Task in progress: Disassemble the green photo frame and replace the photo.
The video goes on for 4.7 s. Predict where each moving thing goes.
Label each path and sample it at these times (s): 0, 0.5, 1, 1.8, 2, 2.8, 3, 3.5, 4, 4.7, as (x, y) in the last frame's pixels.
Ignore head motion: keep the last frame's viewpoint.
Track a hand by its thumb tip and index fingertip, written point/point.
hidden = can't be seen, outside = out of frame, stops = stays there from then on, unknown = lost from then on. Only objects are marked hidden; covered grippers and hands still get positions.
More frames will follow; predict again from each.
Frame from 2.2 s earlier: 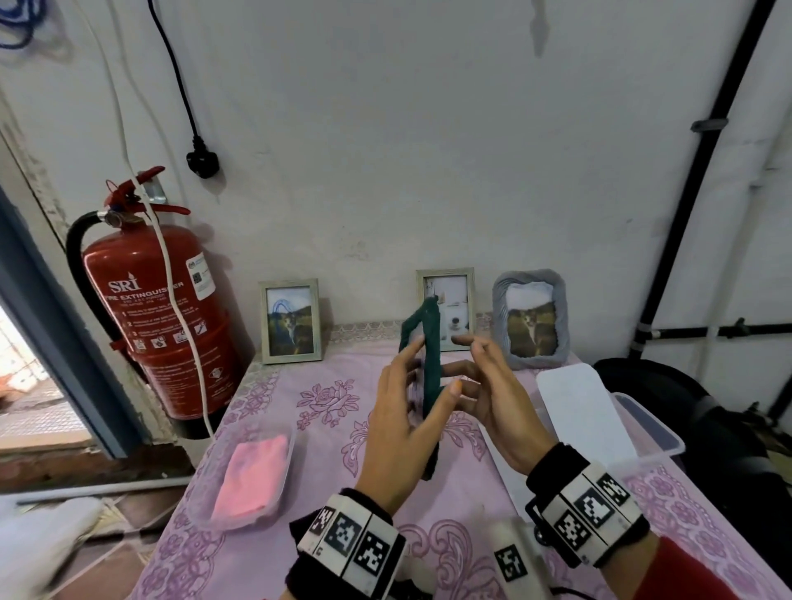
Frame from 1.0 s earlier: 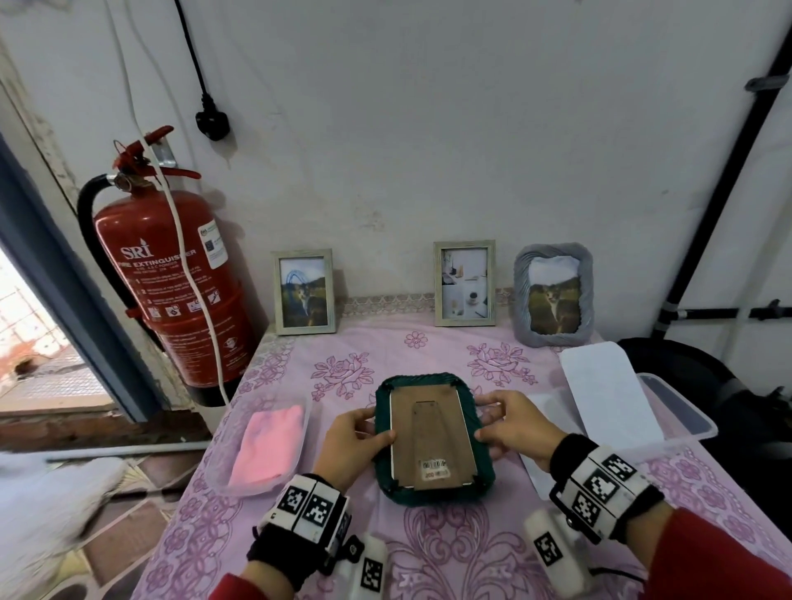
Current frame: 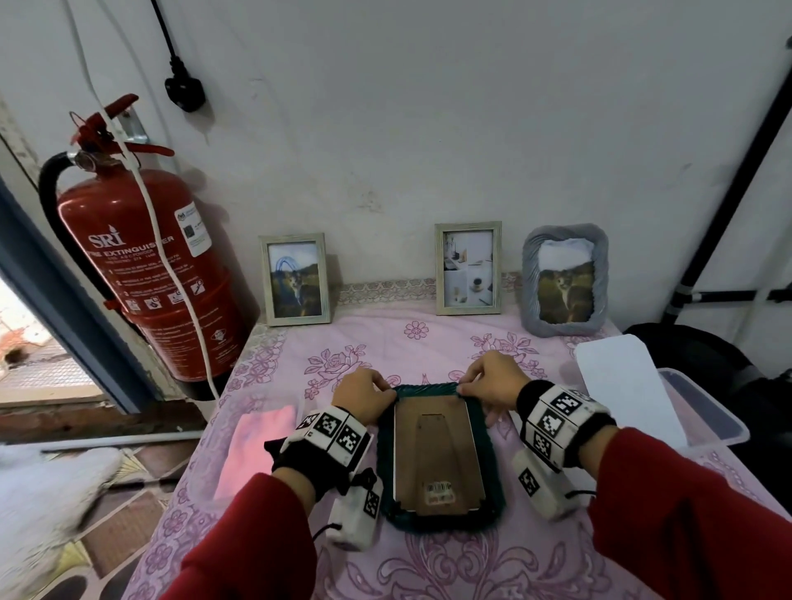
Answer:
left hand: (394, 391)/(391, 394) (401, 393)/(386, 391) (391, 395)/(384, 394) (393, 446)/(381, 416) (403, 495)/(386, 436) (401, 507)/(394, 439) (399, 504)/(388, 437) (392, 505)/(397, 446) (385, 500)/(399, 462) (442, 474)/(410, 476)
right hand: (458, 391)/(463, 393) (455, 396)/(466, 394) (465, 396)/(466, 389) (472, 445)/(482, 411) (474, 502)/(481, 438) (474, 505)/(480, 435) (478, 503)/(481, 434) (482, 500)/(480, 433) (487, 500)/(481, 434) (482, 478)/(470, 431)

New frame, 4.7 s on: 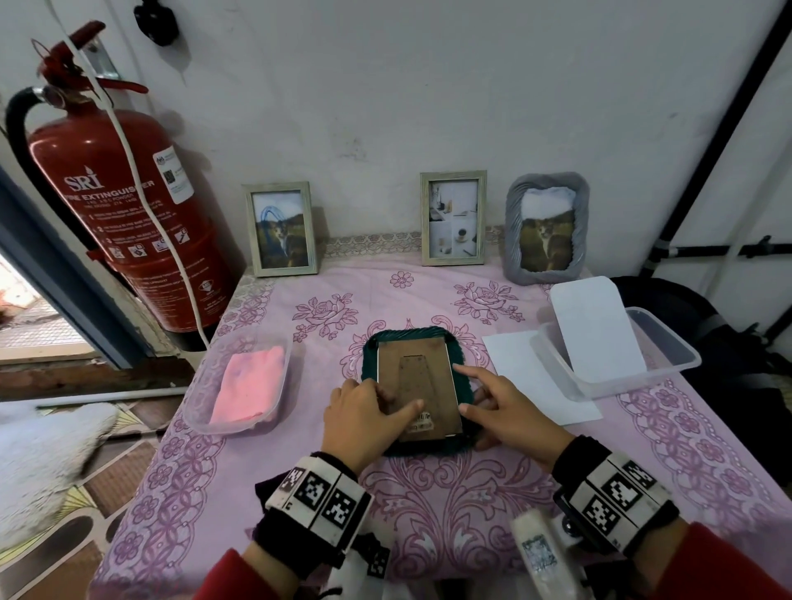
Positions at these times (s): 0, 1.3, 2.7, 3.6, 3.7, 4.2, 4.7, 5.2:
brown backing board: (417, 386) (357, 385) (328, 396) stops
white-backed rounded photo: hidden (421, 388) (414, 389) (399, 380) (396, 379) (382, 340) (465, 354) (526, 374)
white paper sheet: (538, 377) (538, 377) (538, 377) (538, 377) (538, 377) (538, 377) (547, 379) (571, 373)
left hand: (422, 400)/(393, 404) (347, 397)/(324, 367) (390, 393)/(371, 391) (363, 379)/(356, 372) (359, 376)/(353, 367) (349, 351)/(346, 336) (438, 363)/(431, 346) (500, 383)/(488, 363)
right hand: (459, 404)/(449, 365) (450, 412)/(447, 376) (451, 413)/(446, 377) (451, 413)/(446, 378) (451, 413)/(446, 378) (475, 394)/(468, 372) (559, 365)/(561, 340) (567, 365)/(563, 344)

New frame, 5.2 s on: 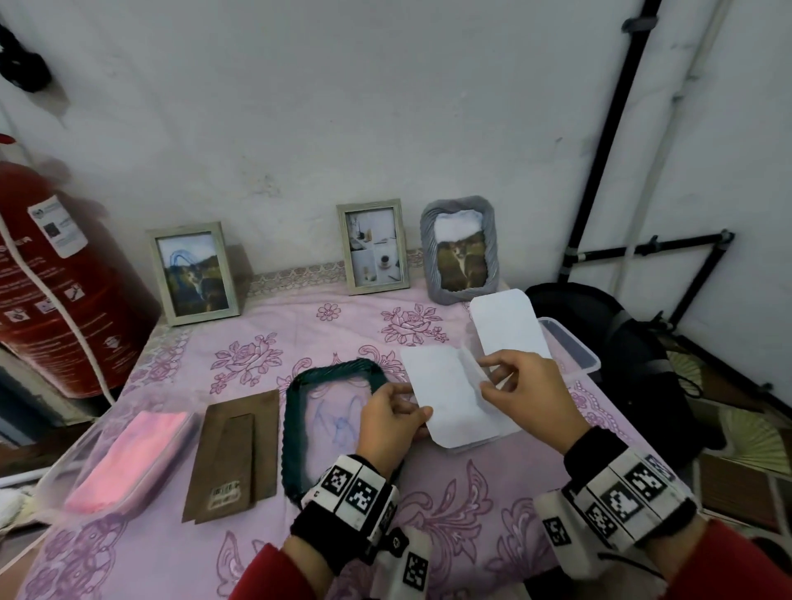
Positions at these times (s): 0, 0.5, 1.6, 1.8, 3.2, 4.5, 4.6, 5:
white-backed rounded photo: (449, 396) (464, 404) (484, 415) (484, 415) hidden hidden hidden hidden
white-backed rounded photo: (510, 330) (510, 330) (512, 340) (515, 337) (344, 356) (345, 427) stops
white paper sheet: (486, 390) (458, 385) (452, 379) stops
left hand: (424, 409)/(413, 389) (446, 417)/(430, 392) (474, 330)/(459, 318) (479, 330)/(461, 312) (313, 335)/(291, 295) (312, 419)/(305, 389) (313, 420)/(309, 391) (312, 422)/(309, 382)
right hand: (481, 384)/(475, 363) (472, 390)/(469, 369) (527, 308)/(535, 297) (532, 300)/(539, 289) (375, 332)/(369, 294) (372, 396)/(369, 384) (374, 397)/(372, 390) (372, 405)/(370, 383)

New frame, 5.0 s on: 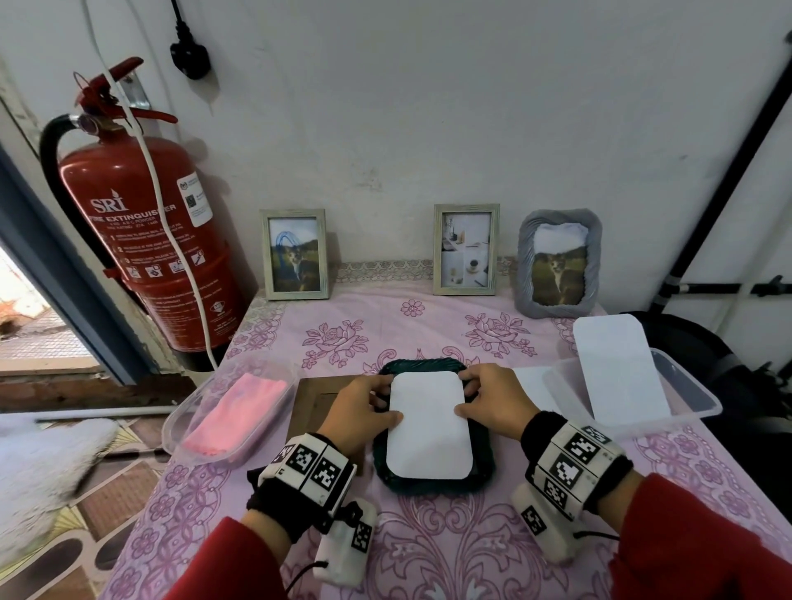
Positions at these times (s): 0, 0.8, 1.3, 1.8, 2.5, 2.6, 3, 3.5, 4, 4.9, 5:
brown backing board: (322, 409) (322, 409) (327, 427) (337, 422) (348, 417) (345, 414) (380, 383) (430, 417) (433, 420) stops
left hand: (398, 412)/(396, 373) (395, 407)/(386, 368) (343, 430)/(321, 403) (352, 440)/(317, 422) (332, 389)/(322, 379) (324, 383)/(322, 377) (349, 365)/(347, 357) (400, 404)/(397, 396) (405, 406)/(397, 399) (396, 403)/(390, 395) (395, 392)/(386, 384)
right hand: (458, 407)/(455, 385) (462, 406)/(454, 382) (461, 405)/(453, 385) (461, 406)/(454, 383) (461, 405)/(455, 386) (461, 405)/(456, 387) (461, 404)/(457, 388) (467, 384)/(460, 379) (472, 396)/(464, 393) (467, 397)/(469, 382) (467, 388)/(472, 371)

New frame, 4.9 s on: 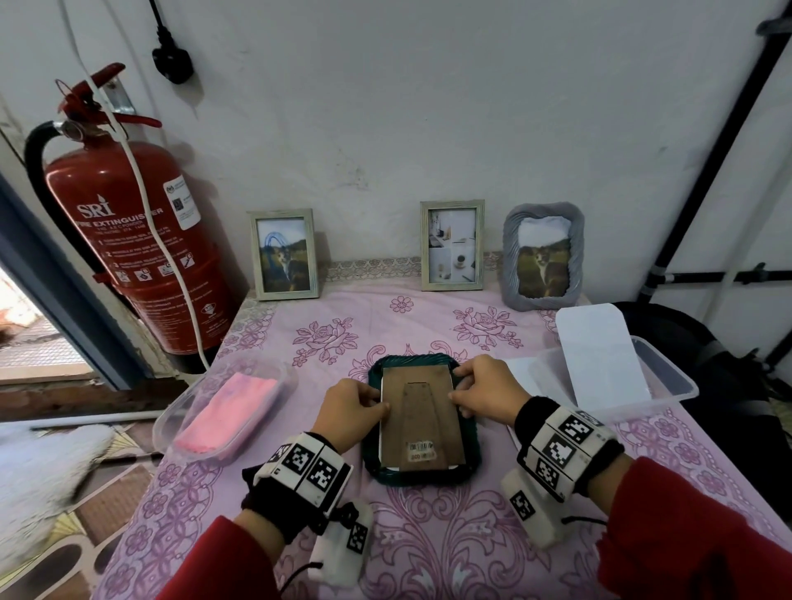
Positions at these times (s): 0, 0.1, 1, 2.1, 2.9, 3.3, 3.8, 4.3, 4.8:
left hand: (385, 397)/(379, 390) (383, 387)/(375, 379) (395, 400)/(370, 369) (391, 399)/(375, 365) (373, 392)/(363, 377) (406, 457)/(377, 445) (412, 462)/(370, 453) (409, 467)/(373, 455) (408, 466)/(380, 456)
right hand: (454, 389)/(456, 374) (453, 380)/(459, 363) (444, 393)/(456, 365) (444, 389)/(446, 362) (454, 385)/(447, 371) (448, 456)/(446, 437) (459, 461)/(451, 433) (465, 465)/(448, 434) (465, 462)/(450, 443)

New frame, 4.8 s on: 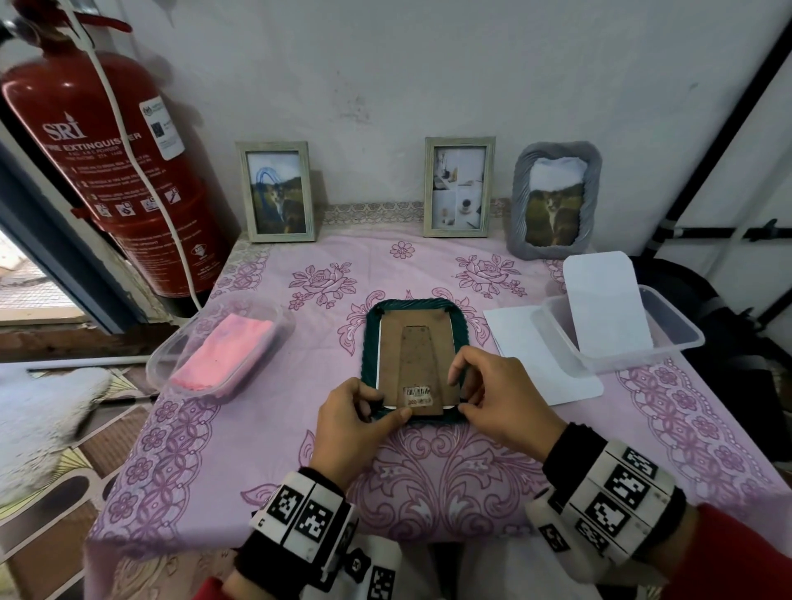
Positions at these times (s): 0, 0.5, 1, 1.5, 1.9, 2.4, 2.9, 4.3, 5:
green photo frame: (416, 360) (416, 360) (416, 361) (420, 361) (431, 347) (451, 268) (445, 277) (400, 370) (402, 370)
brown backing board: (417, 360) (417, 360) (417, 361) (419, 360) (430, 345) hidden hidden hidden hidden
white-backed rounded photo: hidden hidden hidden hidden hidden hidden (442, 274) (400, 365) (402, 366)
left hand: (408, 407)/(380, 397) (407, 406)/(378, 384) (407, 405)/(380, 383) (371, 382)/(357, 377) (385, 373)/(383, 357) (443, 345)/(448, 314) (410, 319)/(393, 285) (332, 334)/(332, 310) (246, 359)/(246, 331)
right hand: (466, 404)/(452, 386) (462, 408)/(447, 378) (462, 407)/(447, 380) (459, 353)/(444, 356) (421, 344)/(406, 331) (443, 262)/(457, 244) (481, 270)/(493, 252) (434, 376)/(438, 350) (434, 374)/(440, 338)

